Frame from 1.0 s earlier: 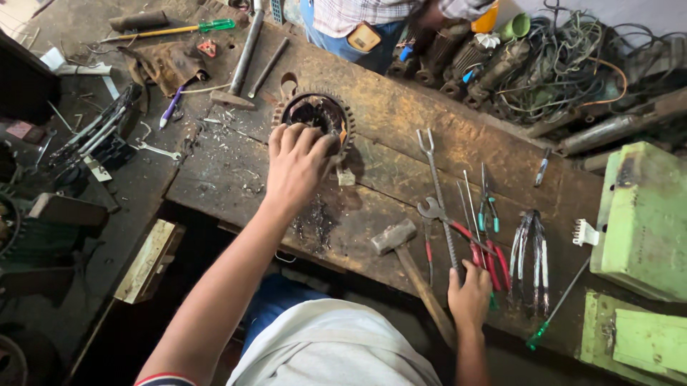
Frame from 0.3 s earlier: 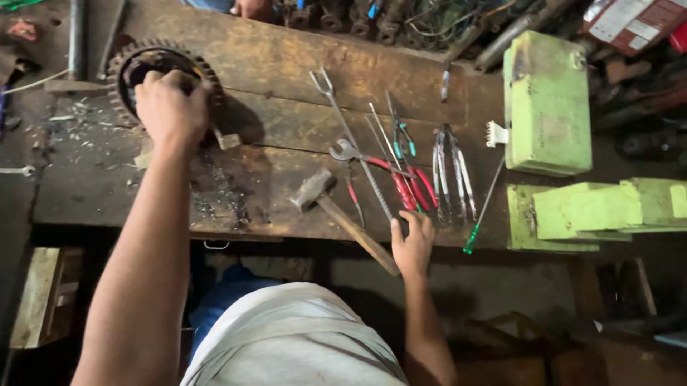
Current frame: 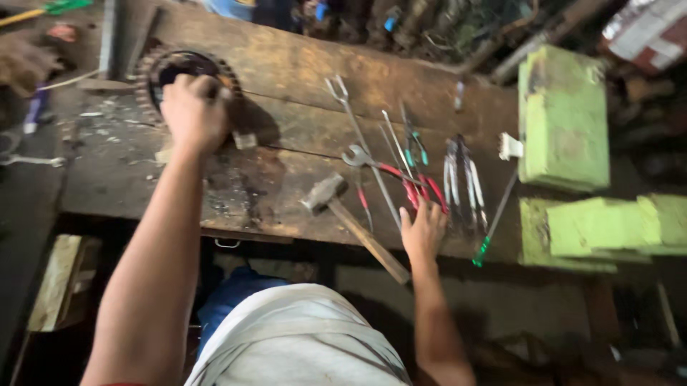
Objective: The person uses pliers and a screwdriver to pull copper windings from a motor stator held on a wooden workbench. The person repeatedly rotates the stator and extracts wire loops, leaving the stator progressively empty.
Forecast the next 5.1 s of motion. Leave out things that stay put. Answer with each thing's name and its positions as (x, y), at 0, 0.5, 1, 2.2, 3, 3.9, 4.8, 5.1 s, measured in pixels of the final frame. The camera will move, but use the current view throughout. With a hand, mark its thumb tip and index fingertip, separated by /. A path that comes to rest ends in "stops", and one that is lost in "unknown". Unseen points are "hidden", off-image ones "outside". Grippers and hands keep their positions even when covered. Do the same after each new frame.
round finned motor stator: (190, 89) (177, 83) (169, 80) (208, 103) (211, 108) (212, 109) (206, 110) (207, 115)
red-handled screwdriver: (403, 175) (426, 206) (397, 227) (235, 172) (220, 192) (236, 193) (243, 213) (254, 202)
orange insulation strip: (227, 83) (240, 86) (206, 62) (82, 117) stops
left hand: (236, 71)/(226, 65) (234, 100)/(228, 87) (205, 66)/(217, 79) (225, 65)/(218, 57) (226, 69)/(220, 58) (226, 72)/(221, 62) stops
right hand: (401, 206)/(418, 191) (434, 216)/(430, 217) (399, 265)/(410, 248) (232, 199)/(212, 153) (199, 230)/(209, 181) (213, 220)/(219, 186) (223, 239)/(241, 215) (238, 214)/(249, 193)

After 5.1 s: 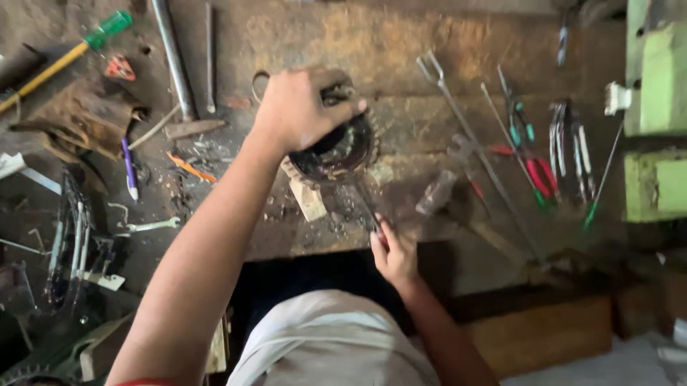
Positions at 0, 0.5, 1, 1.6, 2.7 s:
red-handled screwdriver: (369, 212) (376, 220) (383, 235) (369, 179) (548, 153)
left hand: (362, 105)/(341, 83) (366, 102)/(343, 80) (363, 109)/(348, 71) (318, 80)/(324, 58) (316, 107)/(322, 93)
right hand: (370, 235)/(377, 212) (385, 263)/(395, 228) (393, 273)/(400, 245) (343, 171)/(372, 177) (585, 179)/(573, 171)

